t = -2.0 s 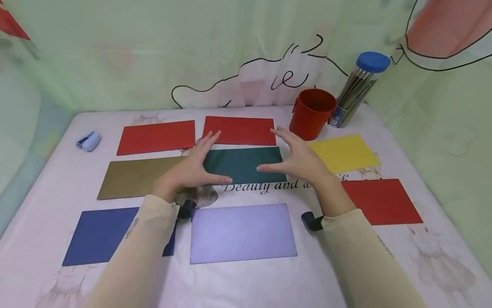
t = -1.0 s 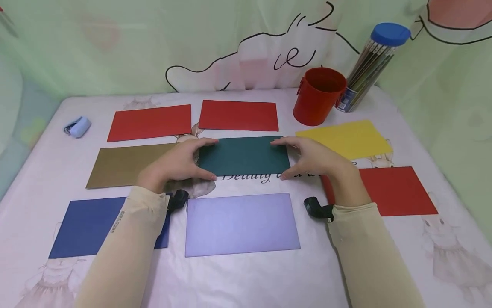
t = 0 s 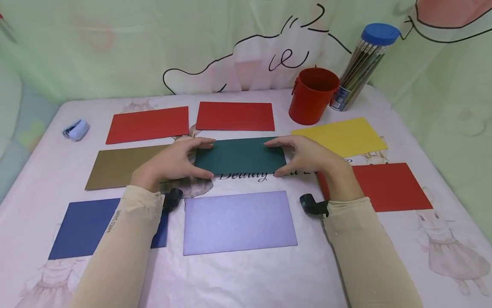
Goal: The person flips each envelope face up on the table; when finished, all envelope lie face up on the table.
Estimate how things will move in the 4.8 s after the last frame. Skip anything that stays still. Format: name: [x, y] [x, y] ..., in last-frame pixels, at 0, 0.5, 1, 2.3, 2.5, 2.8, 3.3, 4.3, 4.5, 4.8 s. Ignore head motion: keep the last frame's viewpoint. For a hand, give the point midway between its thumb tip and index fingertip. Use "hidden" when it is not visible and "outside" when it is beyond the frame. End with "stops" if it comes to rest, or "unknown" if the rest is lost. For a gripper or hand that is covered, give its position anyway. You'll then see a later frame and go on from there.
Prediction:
left hand: [226, 159] [226, 156] [225, 138] [221, 150] [221, 154] [219, 157] [218, 158] [225, 156] [220, 183] [211, 215]
right hand: [281, 160] [282, 159] [285, 144] [287, 146] [287, 153] [287, 155] [285, 156] [277, 157] [277, 186] [279, 212]

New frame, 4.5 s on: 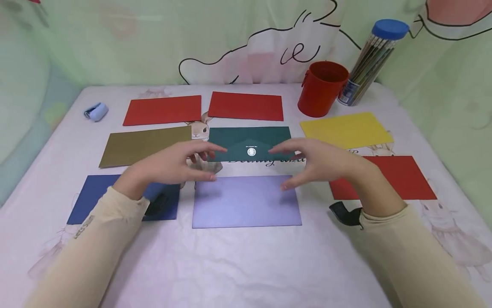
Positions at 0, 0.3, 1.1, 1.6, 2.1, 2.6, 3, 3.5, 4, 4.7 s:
lavender envelope: [246, 201] [246, 201] [247, 202] [250, 200] [249, 195] [251, 188] [251, 185] [249, 184] [254, 190] [256, 190]
left hand: [231, 164] [222, 193] [227, 205] [227, 204] [224, 201] [222, 186] [221, 179] [221, 182] [220, 189] [221, 192]
right hand: [286, 169] [287, 194] [289, 208] [294, 207] [298, 203] [299, 186] [297, 167] [302, 179] [305, 187] [304, 187]

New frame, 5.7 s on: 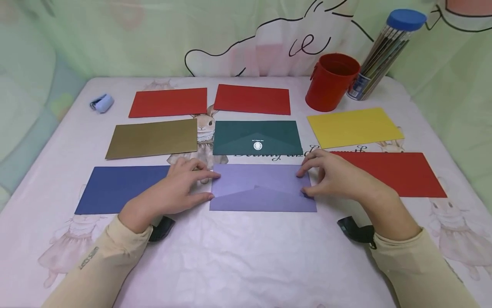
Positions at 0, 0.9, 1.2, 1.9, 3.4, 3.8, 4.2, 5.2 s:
navy blue envelope: [129, 187] [129, 187] [129, 187] [132, 192] [134, 178] [138, 180] [141, 182] [143, 184]
left hand: [227, 187] [183, 183] [136, 190] [115, 195] [103, 171] [110, 177] [116, 181] [127, 159]
right hand: [309, 186] [274, 178] [222, 186] [178, 203] [179, 166] [187, 175] [189, 180] [188, 180]

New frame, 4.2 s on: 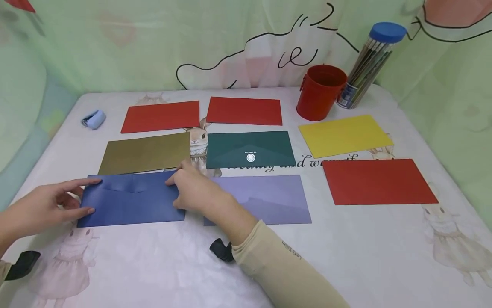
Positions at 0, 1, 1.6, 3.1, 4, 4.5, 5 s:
navy blue envelope: [134, 198] [144, 178] stops
gold envelope: [147, 152] [147, 152] [148, 154] [135, 137] [146, 152] [148, 155] [172, 162]
left hand: [108, 198] [119, 174] [137, 165] [117, 137] [130, 152] [133, 159] [159, 130]
right hand: [183, 193] [182, 194] [187, 157] [186, 133] [193, 144] [195, 148] [223, 118]

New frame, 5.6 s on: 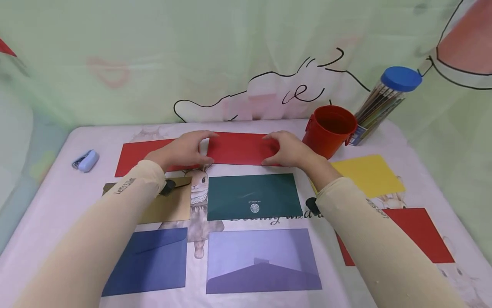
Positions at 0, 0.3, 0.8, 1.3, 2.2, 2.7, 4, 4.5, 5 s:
red envelope: [146, 154] [146, 154] [146, 154] [146, 154] [146, 154] [146, 154] [155, 154] [149, 140] [154, 144]
left hand: [227, 150] [237, 153] [235, 151] [225, 126] [229, 141] [216, 139] [152, 161] [134, 130] [143, 142]
right hand: [275, 152] [280, 156] [281, 161] [290, 132] [282, 144] [263, 143] [201, 168] [198, 130] [200, 137]

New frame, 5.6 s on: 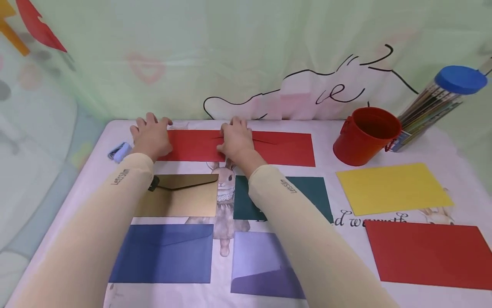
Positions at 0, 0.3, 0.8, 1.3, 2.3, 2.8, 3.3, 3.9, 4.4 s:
red envelope: [434, 254] [434, 254] [434, 254] [436, 253] [436, 257] [444, 253] [431, 257] [424, 257] [424, 257]
left hand: [182, 135] [212, 132] [340, 199] [416, 266] [415, 282] [414, 245] [399, 252] [389, 202] [381, 199]
right hand: [231, 143] [246, 156] [387, 217] [465, 252] [474, 270] outside [470, 237] [441, 201] [436, 209]

